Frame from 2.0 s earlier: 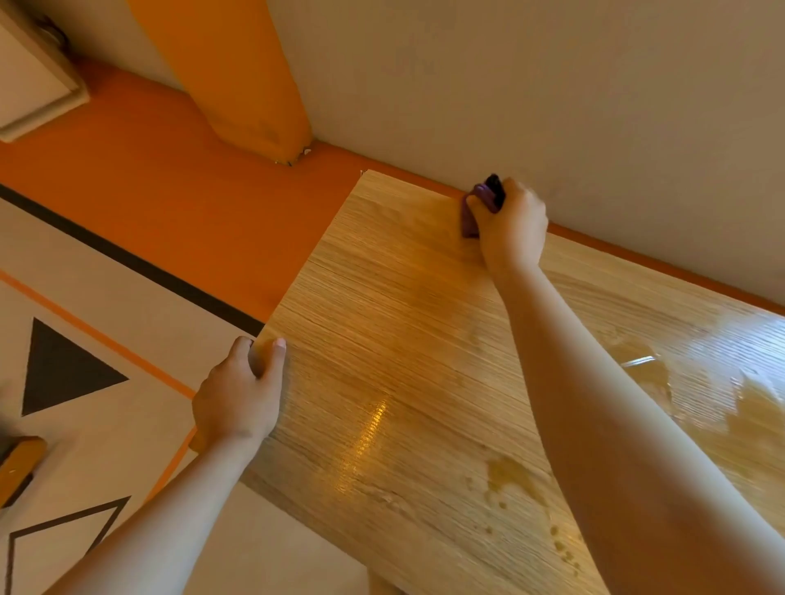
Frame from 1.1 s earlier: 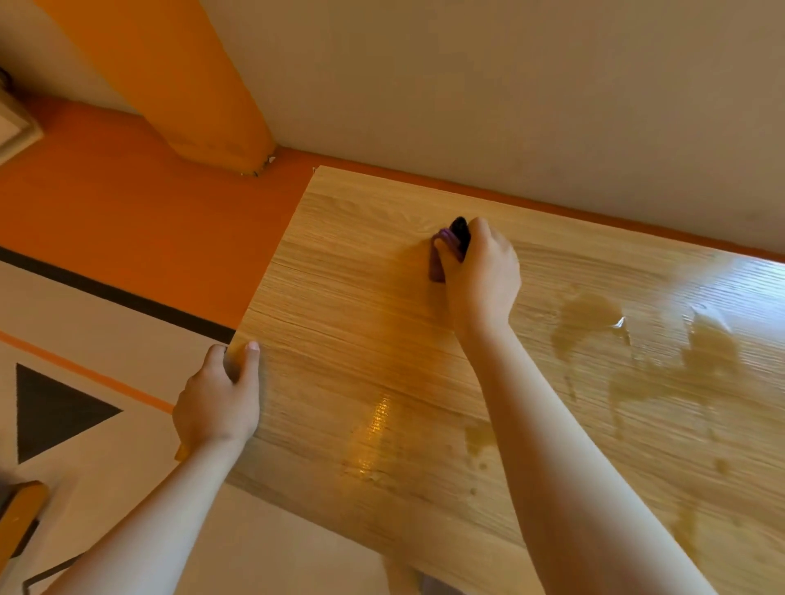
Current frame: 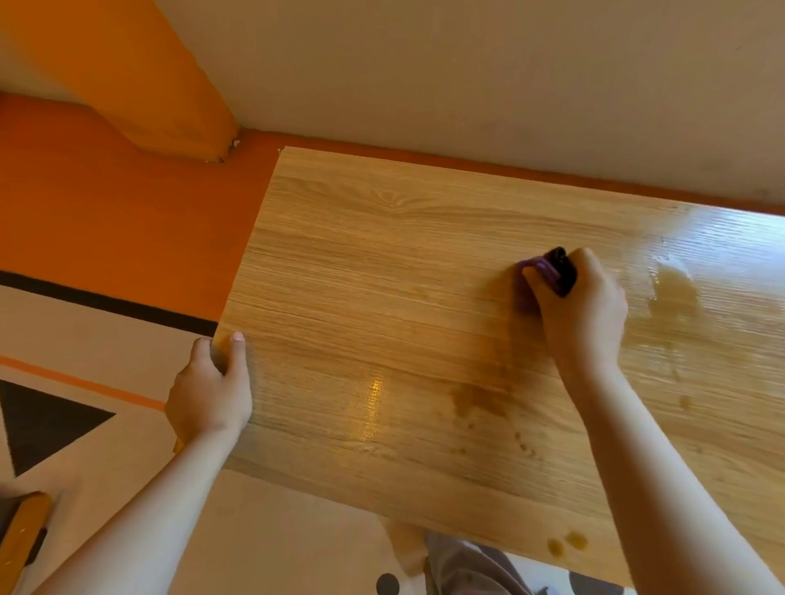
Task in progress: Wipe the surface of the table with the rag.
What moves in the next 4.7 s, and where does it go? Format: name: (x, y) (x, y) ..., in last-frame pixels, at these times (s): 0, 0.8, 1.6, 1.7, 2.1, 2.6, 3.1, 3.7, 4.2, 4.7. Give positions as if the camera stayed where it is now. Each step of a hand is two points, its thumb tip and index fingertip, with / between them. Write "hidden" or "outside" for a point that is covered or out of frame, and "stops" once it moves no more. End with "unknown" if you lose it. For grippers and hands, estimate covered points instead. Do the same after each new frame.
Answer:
purple and black rag: (543, 276) (410, 295) (348, 319) (394, 317) (564, 372) (409, 373) (444, 412) (571, 489) (377, 463) (409, 480)
right hand: (532, 268)/(560, 279) (399, 290)/(424, 286) (341, 313)/(366, 320) (385, 311)/(409, 321) (553, 360)/(570, 383) (407, 369)/(425, 370) (445, 415)/(459, 404) (572, 493)/(582, 493) (377, 461)/(393, 457) (408, 481)/(422, 476)

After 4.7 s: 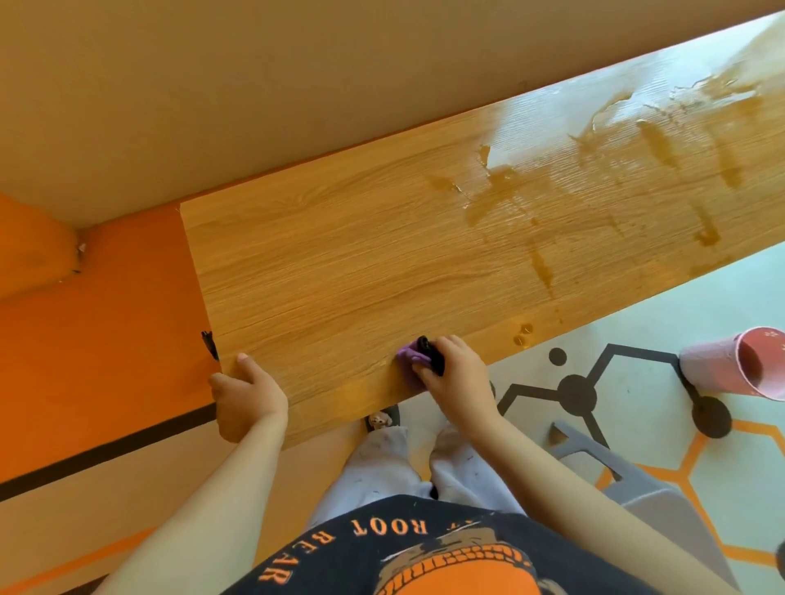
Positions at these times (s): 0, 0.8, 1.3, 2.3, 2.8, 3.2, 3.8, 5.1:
purple and black rag: (418, 361) (535, 339) (472, 209) (436, 153) (479, 248) (409, 143) (477, 202) (511, 106)
left hand: (232, 359)/(229, 382) (421, 311)/(392, 294) (422, 307)/(393, 292) stops
right hand: (418, 361)/(424, 354) (538, 339)/(536, 331) (475, 205)/(469, 198) (443, 146)/(431, 141) (487, 249)/(473, 240) (413, 134)/(402, 126) (483, 201)/(469, 189) (514, 100)/(513, 100)

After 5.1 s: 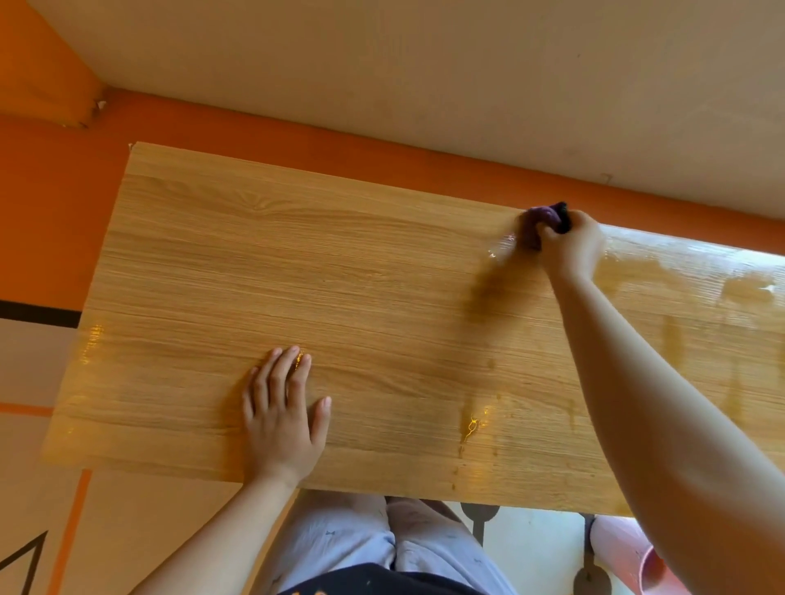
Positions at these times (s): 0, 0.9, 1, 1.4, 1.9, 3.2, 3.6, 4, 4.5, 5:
purple and black rag: (542, 224) (551, 260) (508, 253) (486, 272) (498, 286) (490, 335) (565, 360) (430, 381) (515, 389) (527, 416)
right hand: (547, 222)/(549, 220) (556, 260)/(560, 258) (508, 251)/(511, 247) (487, 272)/(490, 269) (501, 285)/(502, 281) (495, 334)/(499, 333) (564, 361)/(568, 359) (436, 377)/(444, 378) (518, 391)/(525, 385) (533, 417)/(538, 412)

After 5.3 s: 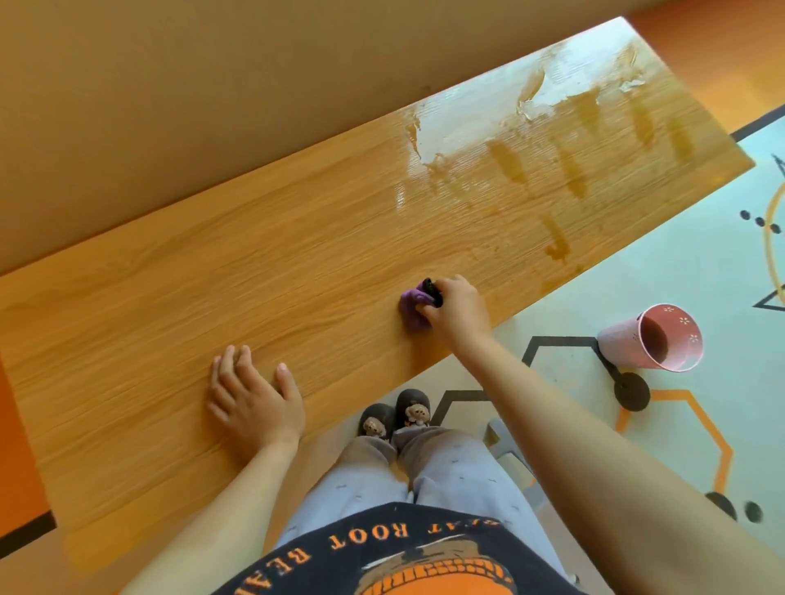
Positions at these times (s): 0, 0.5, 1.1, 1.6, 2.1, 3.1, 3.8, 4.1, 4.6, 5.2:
purple and black rag: (420, 302) (455, 305) (380, 379) (506, 303) (502, 307) (489, 288) (433, 170) (446, 192) (389, 102) (488, 205)
left hand: (277, 368)/(243, 353) (277, 369)/(243, 354) (277, 368)/(244, 355) (374, 317)/(345, 295) (413, 298)/(385, 286) (415, 298)/(386, 283) (414, 298)/(384, 283) (412, 298)/(382, 283) (417, 291)/(382, 285) (418, 291)/(383, 285)
right hand: (423, 298)/(431, 302) (456, 299)/(462, 301) (380, 376)/(390, 377) (508, 300)/(509, 300) (501, 302)/(501, 297) (485, 287)/(469, 282) (434, 168)/(434, 163) (445, 191)/(444, 187) (389, 97)/(389, 92) (489, 202)/(488, 198)

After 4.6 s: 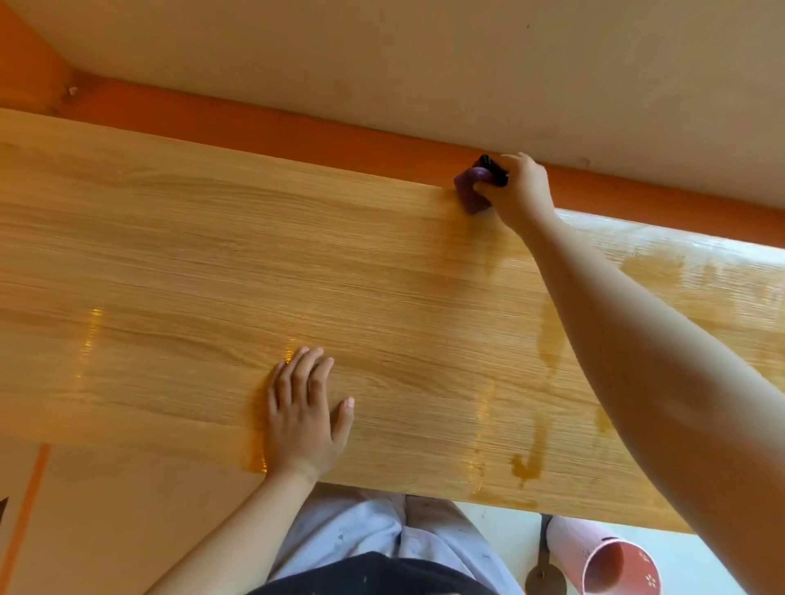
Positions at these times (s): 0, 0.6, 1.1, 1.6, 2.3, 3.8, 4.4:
purple and black rag: (478, 183) (488, 366) (470, 476) (601, 510) (565, 472) (497, 403) (560, 384)
right hand: (479, 178)/(487, 171) (490, 365)/(495, 358) (471, 478)/(479, 473) (605, 510)/(607, 513) (570, 474)/(572, 471) (500, 400)/(502, 398) (565, 387)/(564, 382)

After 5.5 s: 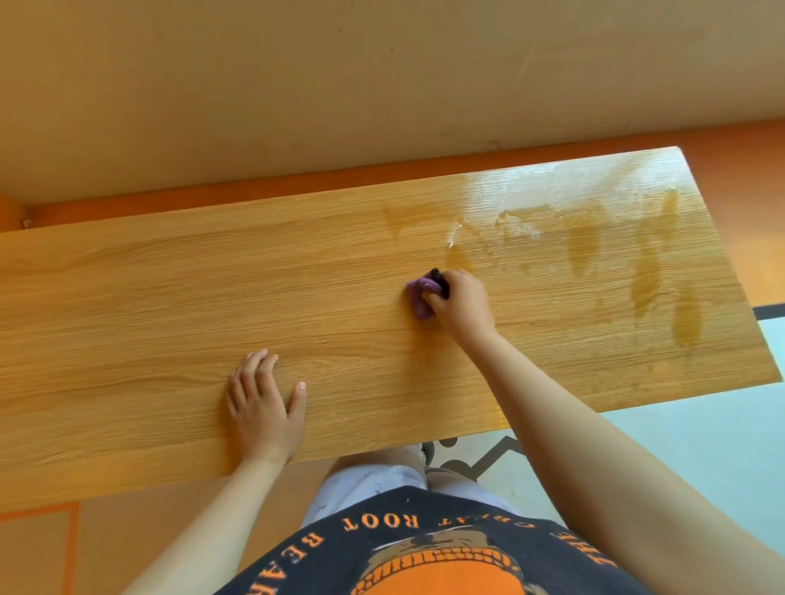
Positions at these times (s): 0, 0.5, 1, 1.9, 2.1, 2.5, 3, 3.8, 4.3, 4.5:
purple and black rag: (427, 293) (527, 268) (468, 249) (467, 212) (512, 210) (362, 215) (479, 190) (515, 159) (510, 182) (523, 223)
left hand: (298, 384)/(273, 365) (331, 294)/(309, 272) (332, 292)/(311, 271) (333, 291)/(311, 272) (333, 292)/(311, 273) (332, 291)/(309, 272) (333, 291)/(311, 274) (332, 289)/(309, 272) (355, 296)/(326, 278) (415, 326)/(388, 305)
right hand: (428, 288)/(432, 289) (531, 270)/(536, 270) (472, 249)/(474, 247) (469, 211)/(472, 211) (516, 208)/(524, 212) (365, 213)/(371, 211) (483, 189)/(492, 189) (517, 159)/(523, 157) (511, 182)/(513, 175) (524, 221)/(522, 214)

